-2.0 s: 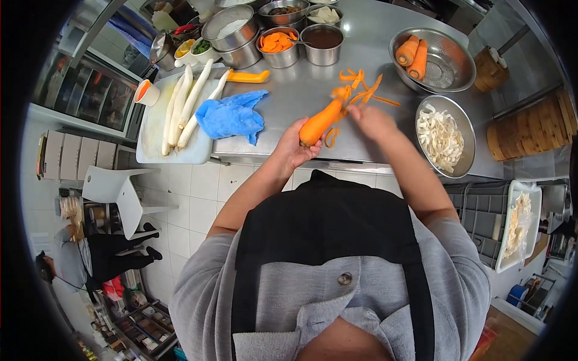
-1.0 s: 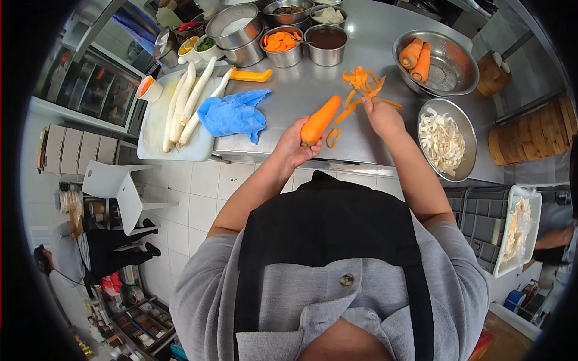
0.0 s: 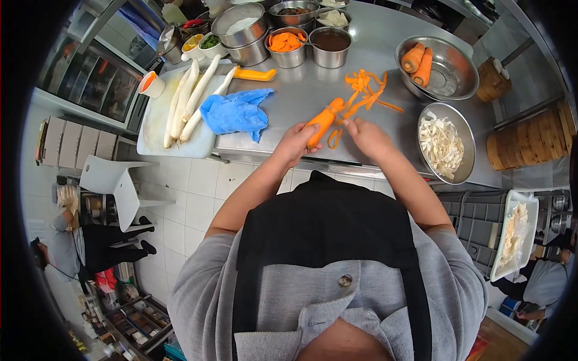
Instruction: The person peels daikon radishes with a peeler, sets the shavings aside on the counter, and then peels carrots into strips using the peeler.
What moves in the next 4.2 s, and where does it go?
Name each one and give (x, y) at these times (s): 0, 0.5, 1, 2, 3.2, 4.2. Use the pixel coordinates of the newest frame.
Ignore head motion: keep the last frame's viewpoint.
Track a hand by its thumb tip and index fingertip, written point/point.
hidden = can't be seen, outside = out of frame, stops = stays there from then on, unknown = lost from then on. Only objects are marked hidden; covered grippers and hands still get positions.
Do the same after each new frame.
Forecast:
black-handled metal peeler: (344, 121) (348, 109) (320, 130) (339, 108) (344, 108) (317, 135)
large carrot: (322, 124) (320, 121) (321, 111) (316, 121) (313, 123) (319, 116)
left hand: (317, 124)/(319, 127) (310, 115)/(322, 125) (306, 108)/(323, 114) (301, 119)/(317, 126) (296, 121)/(314, 130) (303, 116)/(320, 123)
right hand: (349, 121)/(354, 128) (354, 113)/(361, 120) (328, 137)/(340, 139) (342, 111)/(351, 118) (349, 108)/(355, 116) (324, 141)/(337, 143)

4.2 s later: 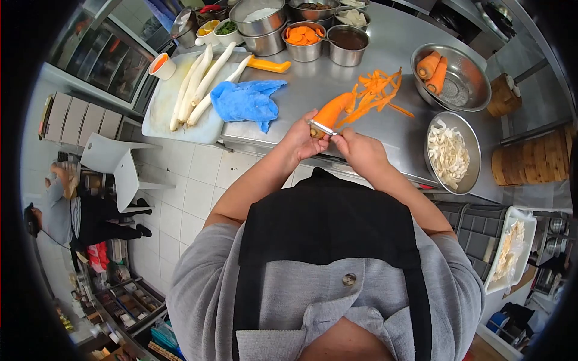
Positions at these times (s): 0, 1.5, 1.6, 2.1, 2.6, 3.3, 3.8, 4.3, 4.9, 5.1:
black-handled metal peeler: (328, 131) (356, 101) (341, 114) (347, 115) (330, 129) (331, 125) (365, 99) (360, 103) (374, 103) (377, 112)
large carrot: (331, 113) (330, 119) (329, 118) (329, 124) (327, 117) (329, 120) (326, 115) (222, 63) (213, 78) (213, 78)
left hand: (315, 111)/(331, 120) (317, 114)/(331, 123) (316, 112)/(331, 122) (318, 116)/(332, 127) (314, 113)/(329, 121) (314, 118)/(329, 126) (319, 123)/(318, 116) (217, 83)/(209, 63) (345, 105)/(350, 88) (363, 103)/(373, 93)
right hand: (335, 138)/(346, 142) (360, 105)/(368, 114) (347, 120)/(356, 129) (351, 118)/(361, 123) (336, 136)/(347, 140) (339, 131)/(349, 138) (368, 103)/(375, 108) (364, 107)/(373, 111) (374, 114)/(381, 112) (379, 123)/(385, 119)

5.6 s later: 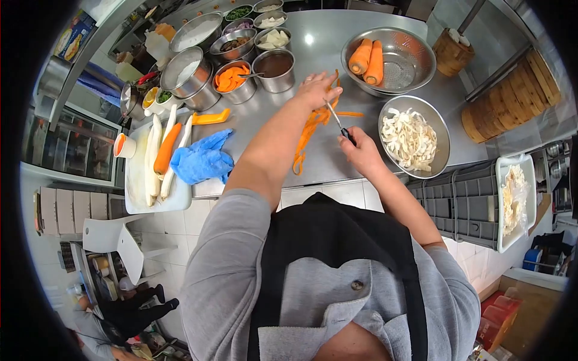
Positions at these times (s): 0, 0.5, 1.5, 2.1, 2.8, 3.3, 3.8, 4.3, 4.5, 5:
black-handled metal peeler: (340, 125) (340, 133) (436, 113) (436, 107) (322, 128) (313, 128) (288, 160) (316, 116) (302, 143) (304, 132)
large carrot: (360, 57) (360, 57) (360, 57) (366, 51) (306, 120) (296, 146) (290, 141) (287, 150) stops
bunch of carrot peels: (320, 110) (303, 139) (402, 92) (405, 140) stops
left hand: (338, 90)/(331, 78) (308, 176)/(311, 145) (409, 99)/(411, 90) (371, 64)/(359, 50) (295, 111)/(312, 119) (282, 141)/(298, 148) (272, 137)/(290, 141) (273, 147)/(290, 152) (271, 139)/(291, 144) (274, 145)/(290, 150)
right hand: (339, 139)/(344, 140) (340, 147)/(344, 151) (428, 126)/(424, 124) (431, 123)/(426, 123) (332, 139)/(338, 137) (319, 134)/(330, 136) (297, 168)/(312, 167) (321, 118)/(330, 121) (307, 147)/(318, 151) (311, 135)/(323, 136)

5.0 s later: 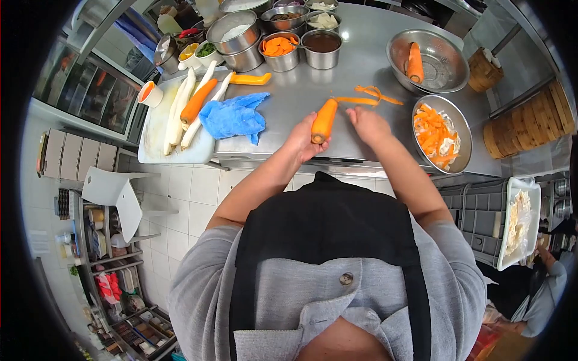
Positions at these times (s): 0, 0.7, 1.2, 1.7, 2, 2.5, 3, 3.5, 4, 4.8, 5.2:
black-handled metal peeler: (343, 107) (328, 123) (327, 118) (337, 107) (331, 116) (316, 127) (323, 120) (335, 106) (320, 135) (327, 122) (321, 123)
large carrot: (323, 121) (319, 120) (318, 118) (319, 121) (316, 122) (313, 116) (313, 117) (314, 120) (316, 117) (318, 116) (315, 109)
left hand: (313, 112)/(327, 121) (307, 114)/(323, 121) (304, 108)/(323, 117) (308, 117)/(323, 122) (305, 113)/(323, 122) (301, 112)/(316, 117) (300, 112)/(318, 120) (302, 116)/(318, 122) (304, 110)/(320, 118) (309, 108)/(323, 114) (304, 106)/(319, 111)
right hand: (350, 111)/(359, 116) (336, 130)/(348, 133) (335, 128)/(345, 133) (344, 111)/(353, 115) (338, 119)/(347, 124) (325, 127)/(336, 131) (332, 130)/(340, 133) (339, 110)/(349, 114) (330, 145)/(341, 146) (338, 135)/(347, 138) (331, 132)/(341, 132)

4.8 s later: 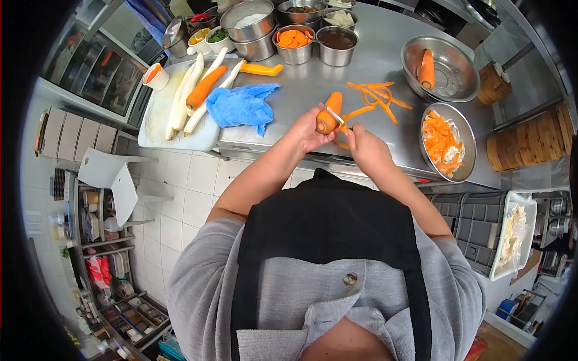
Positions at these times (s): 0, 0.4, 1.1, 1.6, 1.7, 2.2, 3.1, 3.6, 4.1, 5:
black-handled metal peeler: (339, 119) (332, 119) (336, 121) (337, 124) (334, 120) (359, 98) (345, 107) (343, 110) (351, 102) (357, 101)
left hand: (320, 104)/(334, 111) (315, 101)/(330, 107) (314, 102)/(331, 110) (317, 105)/(332, 111) (315, 104)/(329, 109) (317, 105)/(334, 114) (328, 108)/(341, 117) (323, 103)/(338, 110) (328, 108)/(342, 115) (331, 106)/(345, 114)
right hand: (348, 133)/(357, 138) (342, 130)/(351, 131) (344, 133)/(353, 137) (344, 135)/(357, 136) (343, 130)/(354, 131) (362, 104)/(368, 108) (353, 115)/(361, 118) (350, 120)/(357, 124) (358, 107)/(364, 110) (363, 105)/(367, 108)

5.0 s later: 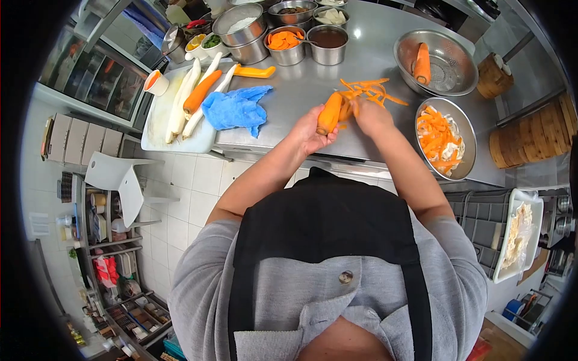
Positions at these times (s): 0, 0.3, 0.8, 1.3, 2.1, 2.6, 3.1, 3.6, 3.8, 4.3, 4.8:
black-handled metal peeler: (349, 99) (343, 104) (348, 104) (358, 95) (354, 97) (357, 102) (391, 110) (436, 119) (434, 121) (361, 100) (344, 116)
large carrot: (330, 114) (322, 112) (326, 112) (284, 71) (169, 103) stops
large carrot: (422, 63) (422, 63) (422, 63) (422, 63) (422, 63) (422, 63) (422, 63) (427, 62) (424, 65) (340, 102) (334, 106)
left hand: (321, 106)/(336, 113) (313, 100)/(330, 107) (316, 102)/(331, 107) (284, 94)/(272, 69) (168, 99)/(158, 102) (340, 105)/(343, 77) (346, 106)/(348, 103) (435, 73)/(424, 56) (435, 66)/(420, 60) (336, 86)/(347, 97) (324, 95)/(340, 101)
right hand: (354, 103)/(360, 106) (350, 106)/(357, 111) (351, 106)/(359, 110) (358, 101)/(365, 99) (359, 106)/(358, 115) (362, 94)/(355, 107) (386, 116)/(388, 121) (431, 127)/(428, 129) (438, 128)/(427, 130) (363, 109)/(368, 108) (338, 130)/(352, 124)

